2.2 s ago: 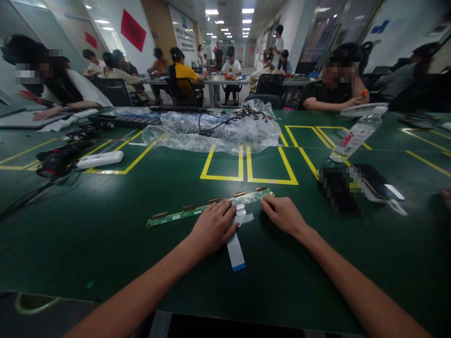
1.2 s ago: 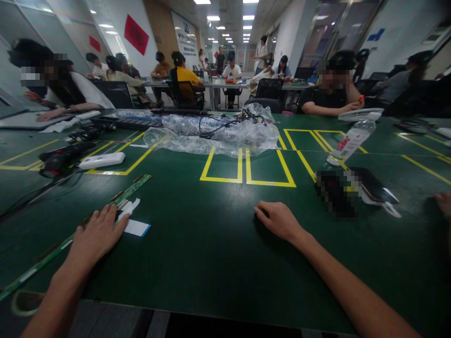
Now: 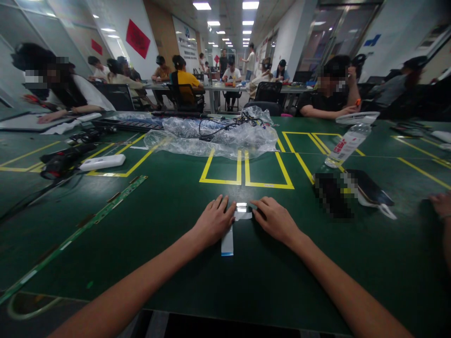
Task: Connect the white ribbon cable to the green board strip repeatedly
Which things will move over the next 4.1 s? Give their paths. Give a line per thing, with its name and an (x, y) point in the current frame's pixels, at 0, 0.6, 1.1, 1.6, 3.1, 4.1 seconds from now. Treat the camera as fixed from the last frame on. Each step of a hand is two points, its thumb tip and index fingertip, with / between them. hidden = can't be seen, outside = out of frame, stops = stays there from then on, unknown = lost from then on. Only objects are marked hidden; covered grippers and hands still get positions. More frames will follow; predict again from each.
long green circuit board strip: (89, 223) (89, 223) (89, 223) (95, 221) (218, 202) (217, 203)
left hand: (233, 219)/(236, 203) (233, 220)/(235, 205) (223, 211)/(224, 196) (132, 207)/(118, 205) (236, 228)/(238, 207) (238, 229)/(238, 207)
right hand: (255, 211)/(250, 203) (250, 222)/(244, 209) (250, 224)/(245, 208) (251, 225)/(246, 208) (248, 227)/(244, 209) (249, 228)/(244, 209)

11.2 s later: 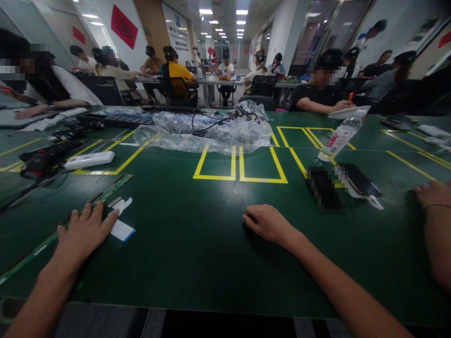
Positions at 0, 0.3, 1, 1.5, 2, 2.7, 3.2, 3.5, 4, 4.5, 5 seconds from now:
long green circuit board strip: (75, 222) (75, 222) (75, 222) (75, 222) (75, 222) (108, 217) (125, 214) (196, 199) (214, 197) stops
white ribbon cable with blue tip: (117, 221) (142, 223) (224, 226) stops
left hand: (116, 212)/(109, 207) (149, 213)/(146, 202) (224, 209)/(226, 196) (204, 200)/(189, 213) (203, 198)/(192, 211) unknown
right hand: (245, 218)/(252, 223) (245, 218)/(253, 223) (248, 204)/(259, 218) (249, 205)/(260, 218) (263, 216)/(272, 218) (277, 180)/(292, 193) (252, 205)/(259, 211) (248, 210)/(243, 199) (246, 217)/(240, 200) (245, 218)/(238, 206) (244, 219)/(237, 204)

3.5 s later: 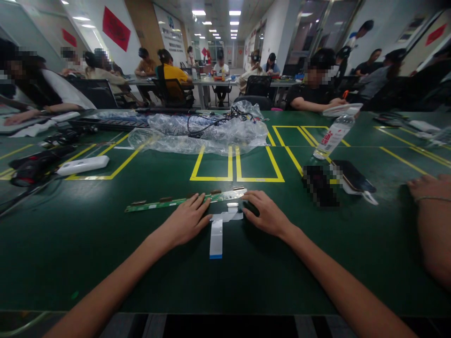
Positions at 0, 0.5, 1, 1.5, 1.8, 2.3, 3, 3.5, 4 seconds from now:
long green circuit board strip: (192, 201) (210, 199) (208, 200) stops
left hand: (213, 216)/(211, 200) (227, 224)/(231, 205) (227, 227)/(229, 207) (228, 228)/(229, 207) (227, 228)/(229, 208) (227, 228)/(228, 208) (227, 229)/(229, 207) (224, 222)/(228, 207) (222, 221)/(228, 207)
right hand: (245, 210)/(240, 199) (243, 217)/(238, 201) (243, 218)/(235, 206) (242, 220)/(234, 205) (242, 219)/(234, 207) (241, 221)/(234, 206) (240, 219)/(234, 205) (240, 219)/(233, 207) (242, 217)/(239, 217)

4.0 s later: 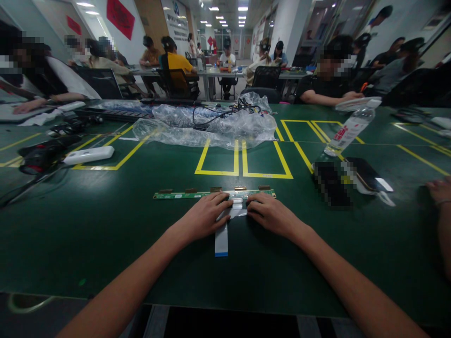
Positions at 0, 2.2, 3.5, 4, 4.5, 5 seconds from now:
long green circuit board strip: (215, 195) (78, 223) (78, 222) (78, 222) (115, 216) (152, 210)
white ribbon cable with blue tip: (226, 223) (123, 222) (230, 220) stops
left hand: (229, 217)/(235, 202) (118, 217)/(105, 210) (230, 211)/(231, 196) (141, 214)/(132, 201) unknown
right hand: (250, 214)/(246, 213) (252, 211)/(245, 208) (251, 211)/(243, 200) stops

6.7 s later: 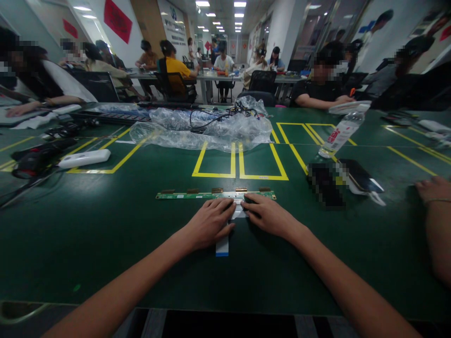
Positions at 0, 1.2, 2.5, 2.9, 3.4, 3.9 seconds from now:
long green circuit board strip: (216, 195) (216, 194) (120, 228) (80, 229) (73, 230) (72, 228)
white ribbon cable with blue tip: (227, 224) (226, 223) (155, 230) (118, 219) (119, 219) (126, 220)
left hand: (234, 225)/(238, 205) (233, 220)/(237, 203) (156, 219)/(156, 205) (114, 216)/(105, 207) (117, 213)/(109, 204) (126, 212)/(124, 203)

